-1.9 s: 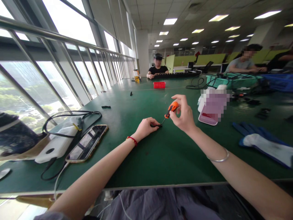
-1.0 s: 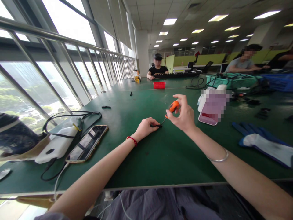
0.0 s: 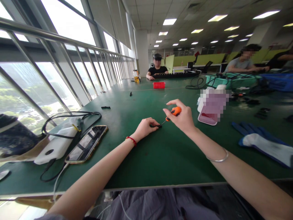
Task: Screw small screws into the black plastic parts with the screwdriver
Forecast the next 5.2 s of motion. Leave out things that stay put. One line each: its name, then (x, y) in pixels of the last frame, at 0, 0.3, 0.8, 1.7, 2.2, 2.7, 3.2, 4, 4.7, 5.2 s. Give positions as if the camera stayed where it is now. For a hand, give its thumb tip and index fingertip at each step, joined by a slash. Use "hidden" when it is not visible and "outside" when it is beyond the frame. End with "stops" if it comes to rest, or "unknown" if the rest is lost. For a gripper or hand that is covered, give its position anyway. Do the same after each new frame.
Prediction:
orange and black screwdriver: (171, 116) (171, 113) (171, 114) (170, 116) (170, 119) (168, 119) (164, 114) (166, 116) stops
right hand: (166, 111)/(168, 105) (167, 111)/(171, 101) (167, 109)/(170, 105) (166, 112)/(167, 107) (166, 114)/(170, 119) (164, 116)/(168, 121) (162, 118)/(165, 108) (161, 117)/(164, 107) stops

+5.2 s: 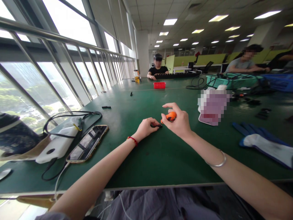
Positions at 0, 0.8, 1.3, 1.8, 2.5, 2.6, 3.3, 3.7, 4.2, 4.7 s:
orange and black screwdriver: (168, 118) (168, 119) (167, 117) (166, 114) (155, 108) (155, 108) (158, 108) (158, 108) (157, 108) (159, 107)
right hand: (163, 116)/(163, 108) (160, 117)/(162, 111) (163, 117)/(163, 110) (163, 117)/(164, 111) (150, 103)/(156, 105) (150, 100)/(156, 104) (155, 103)/(158, 102) (154, 101)/(157, 103) (153, 103)/(156, 102) (155, 99)/(159, 103)

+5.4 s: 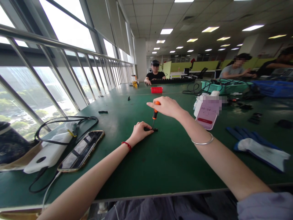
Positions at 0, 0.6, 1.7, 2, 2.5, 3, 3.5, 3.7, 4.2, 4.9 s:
orange and black screwdriver: (156, 113) (154, 113) (158, 113) (158, 113) (158, 113) (161, 113) stops
right hand: (150, 106)/(156, 109) (151, 110)/(153, 108) (155, 106)/(157, 110) (155, 107)/(157, 111) (153, 104)/(157, 110) (155, 102)/(161, 109) (156, 103)/(159, 108) (157, 105)/(159, 108) (155, 102)/(161, 111) (156, 105)/(160, 108)

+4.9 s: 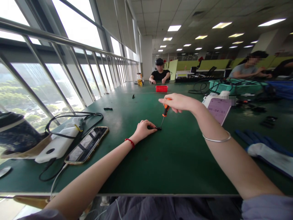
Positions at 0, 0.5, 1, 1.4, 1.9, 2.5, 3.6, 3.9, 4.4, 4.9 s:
orange and black screwdriver: (165, 111) (167, 113) (166, 112) (167, 113) (169, 112) (167, 113) (166, 113) (165, 113) (165, 109) (162, 125)
right hand: (161, 103)/(165, 106) (163, 106)/(165, 108) (163, 108)/(165, 107) (163, 106)/(166, 107) (164, 104)/(168, 109) (163, 105)/(166, 108) (161, 105)/(166, 108) (161, 110)/(163, 108) (166, 111)/(163, 112) (161, 129)/(161, 127)

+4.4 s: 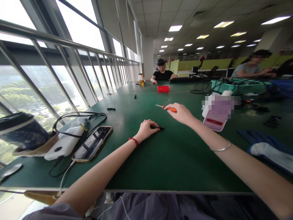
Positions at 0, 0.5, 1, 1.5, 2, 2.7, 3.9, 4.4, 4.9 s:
orange and black screwdriver: (168, 108) (165, 124) (164, 125) (163, 125) (166, 126) (166, 126) (171, 119) stops
small black plastic part: (158, 128) (158, 125) (162, 127) (162, 128) (162, 127) (162, 127) (162, 129) (160, 128) (118, 116)
left hand: (159, 129)/(158, 128) (160, 128)/(159, 126) (161, 128)/(160, 128) (160, 128)/(160, 128) (161, 128)/(162, 128) (159, 128)/(159, 128) (160, 134)/(162, 134) (158, 130)/(160, 130) (120, 119)/(118, 118)
right hand: (169, 110)/(166, 111) (164, 128)/(163, 126) (163, 129)/(163, 128) (163, 130)/(162, 128) (163, 130)/(162, 128) (163, 129)/(163, 128) (170, 121)/(169, 123) (169, 123)/(168, 124) (169, 123)/(168, 125)

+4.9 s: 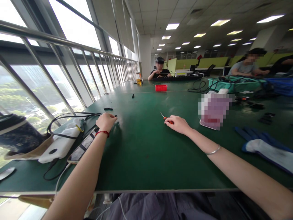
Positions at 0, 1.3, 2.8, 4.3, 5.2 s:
orange and black screwdriver: (168, 120) (168, 120) (174, 109) (167, 111) (161, 110)
small black plastic part: (115, 117) (115, 122) (158, 129) stops
left hand: (117, 119)/(115, 118) (113, 119)/(111, 118) (159, 132)/(159, 129) stops
right hand: (166, 123)/(165, 124) (167, 123)/(165, 124) (177, 105)/(176, 107) (164, 102)/(167, 109) (156, 100)/(160, 106)

